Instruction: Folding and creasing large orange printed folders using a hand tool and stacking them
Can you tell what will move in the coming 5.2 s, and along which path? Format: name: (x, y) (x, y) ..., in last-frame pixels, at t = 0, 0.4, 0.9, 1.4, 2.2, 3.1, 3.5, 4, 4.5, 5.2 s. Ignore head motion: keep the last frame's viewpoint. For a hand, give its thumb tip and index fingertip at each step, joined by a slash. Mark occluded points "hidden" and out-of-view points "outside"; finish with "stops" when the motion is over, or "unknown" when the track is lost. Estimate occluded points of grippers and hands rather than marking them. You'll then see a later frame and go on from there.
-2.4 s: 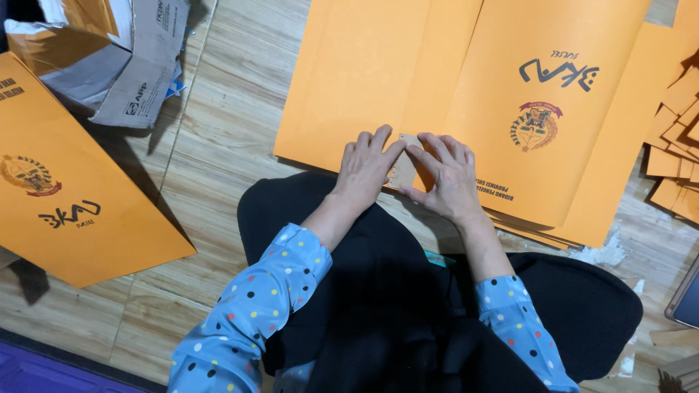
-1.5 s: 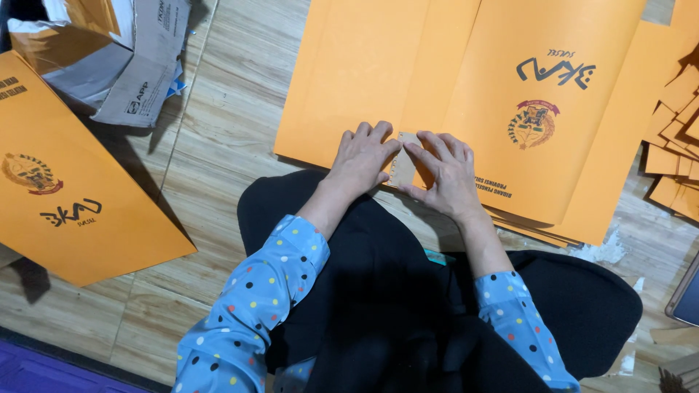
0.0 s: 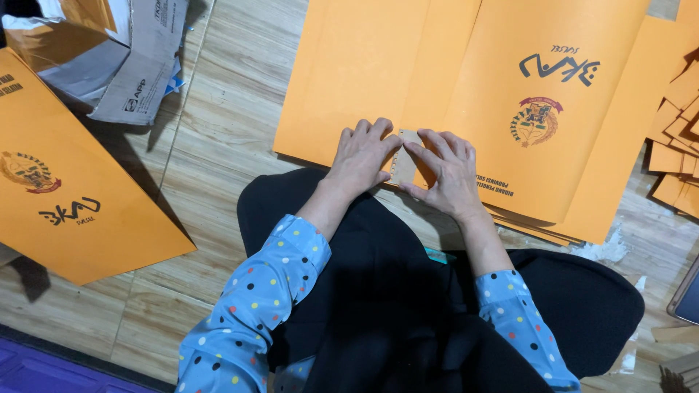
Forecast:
orange printed folder: (522, 90) (522, 90) (522, 90) (523, 89) (520, 80) (520, 74) (523, 79) (527, 81) (518, 86) (516, 90)
left hand: (385, 178)/(396, 147) (384, 178)/(396, 149) (376, 174)/(395, 148) (387, 177)/(395, 150) (385, 177)/(397, 129) (389, 166)/(401, 126) (397, 181)/(409, 141) stops
right hand: (404, 187)/(407, 144) (402, 187)/(407, 145) (403, 188)/(406, 145) (402, 186)/(407, 145) (399, 184)/(406, 141) (397, 183)/(404, 140) (398, 184)/(410, 143) (539, 130)/(610, 94) (514, 140)/(589, 93) (511, 139)/(586, 94)

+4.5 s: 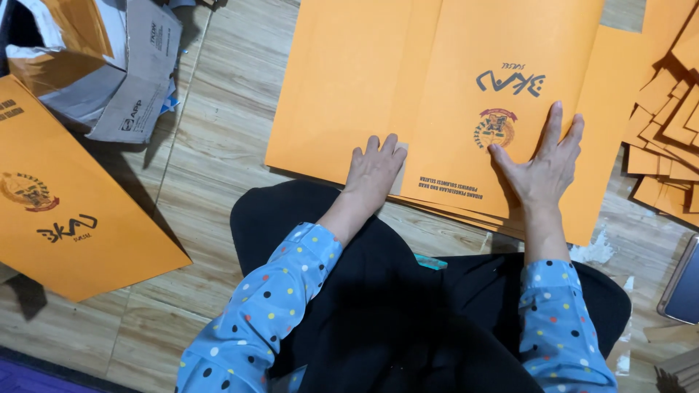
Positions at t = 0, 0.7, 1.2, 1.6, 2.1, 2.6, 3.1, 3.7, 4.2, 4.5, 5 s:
left hand: (375, 175)/(395, 157) (371, 182)/(396, 152) (391, 168)/(409, 156) (390, 169)/(410, 155) (389, 169)/(411, 156) (390, 168)/(410, 158) (391, 167)/(411, 156) (400, 165)/(408, 158) (400, 166)/(408, 159) (396, 167)/(409, 159) (392, 169)/(409, 158)
right hand: (493, 149)/(559, 103) (491, 147)/(557, 104) (491, 147)/(558, 104) (495, 145)/(562, 103) (414, 198)/(414, 190) (406, 197)/(414, 190) (407, 196)/(415, 190) (490, 155)/(530, 120) (485, 158)/(523, 123) stops

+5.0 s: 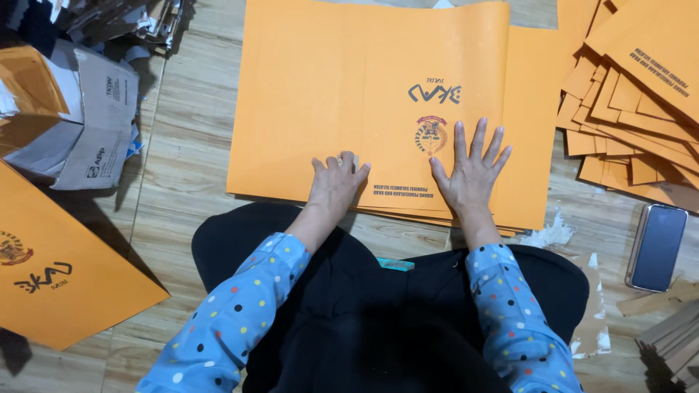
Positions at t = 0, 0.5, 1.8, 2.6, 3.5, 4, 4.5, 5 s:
small cardboard measuring strip: (349, 169) (349, 171) (282, 119) stops
left hand: (347, 179)/(363, 167) (336, 189)/(364, 166) (376, 181)/(386, 164) (420, 191)/(445, 158) (429, 174)/(444, 159) (424, 180)/(443, 162) (423, 177)/(443, 161) (480, 205)/(507, 194)
right hand: (431, 160)/(457, 123) (431, 160)/(458, 123) (427, 159)/(455, 125) (485, 199)/(546, 184) (503, 81)/(565, 69) (508, 24)/(572, 2) (492, 183)/(537, 147) (456, 243)/(464, 230)

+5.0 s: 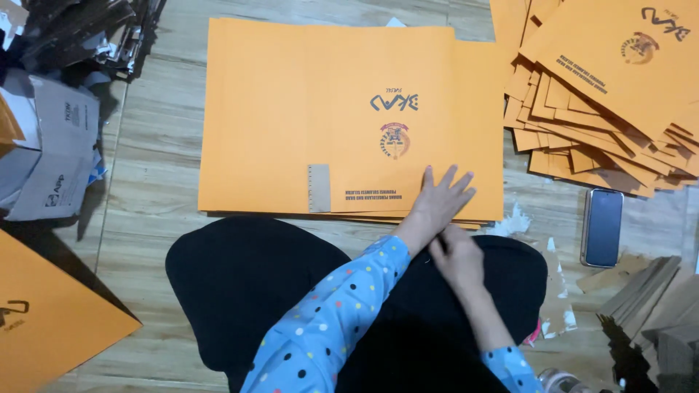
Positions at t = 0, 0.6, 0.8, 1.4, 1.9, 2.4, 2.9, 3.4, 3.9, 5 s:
orange printed folder: (393, 120) (352, 107) (352, 105) (351, 106) (354, 105) (352, 104) (351, 106) (354, 101) (464, 41) (630, 22)
orange printed folder: (271, 118) (271, 118) (271, 118) (271, 118) (271, 118) (271, 118) (271, 118) (271, 118) (271, 118) (357, 120)
teal creasing tool: (374, 259) (367, 251) (401, 205) (427, 94) (446, 57) (381, 209) (372, 249) stops
left hand: (448, 203)/(471, 190) (376, 202)/(390, 167) (363, 207)/(378, 158) (363, 205)/(378, 152) (362, 204)/(378, 152) (361, 205)/(377, 152) (365, 207)/(359, 156) (356, 200)/(359, 172) (302, 180)/(278, 151) (348, 209)/(348, 202)
right hand: (430, 241)/(436, 228) (367, 258)/(367, 242) (403, 216)/(404, 199) (430, 102)/(432, 89) (444, 63)/(453, 54) (385, 214)/(383, 202) (391, 215)/(387, 212) (357, 200)/(363, 192) (526, 163)/(532, 150) (502, 195)/(506, 192)

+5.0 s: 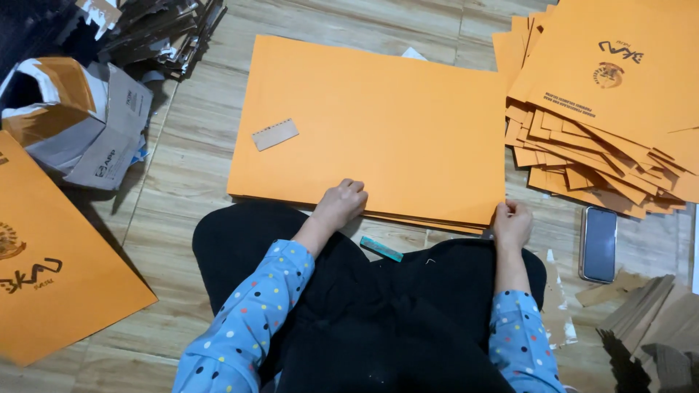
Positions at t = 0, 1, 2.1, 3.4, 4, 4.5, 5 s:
orange printed folder: (374, 131) (380, 134) (504, 47) (444, 137) (422, 130) (402, 136) (406, 130)
left hand: (362, 207)/(361, 200) (368, 202)/(371, 180) (318, 59)/(312, 43) (331, 156)/(314, 129) (346, 156)/(335, 140) (354, 160)/(347, 164) (356, 160)/(349, 160)
right hand: (504, 205)/(507, 203) (493, 156)/(513, 162) (670, 159)/(667, 154) (572, 167)/(579, 150) (452, 141)/(454, 125) (358, 169)/(362, 162) (417, 156)/(435, 130)

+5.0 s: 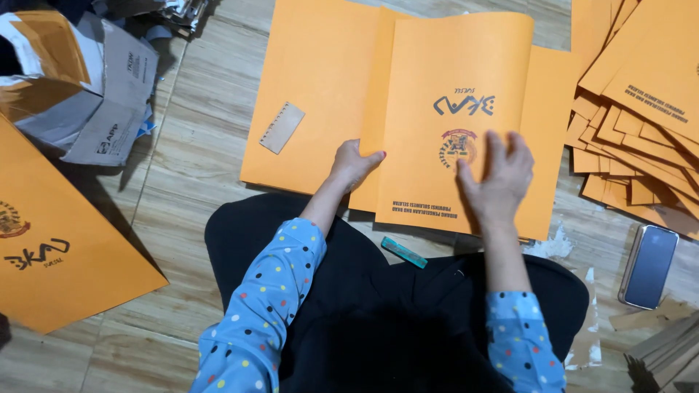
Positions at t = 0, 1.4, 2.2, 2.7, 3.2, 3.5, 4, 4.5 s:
small cardboard measuring strip: (282, 128) (308, 144) (366, 177) stops
left hand: (386, 154)/(377, 151) (299, 174)/(314, 120) (354, 207)/(370, 167) (351, 209)/(372, 167) (350, 190)/(368, 171) (355, 196)/(367, 173) (354, 203)/(363, 173) (352, 205)/(363, 175)
right hand: (461, 164)/(488, 135) (475, 160)/(523, 132) stops

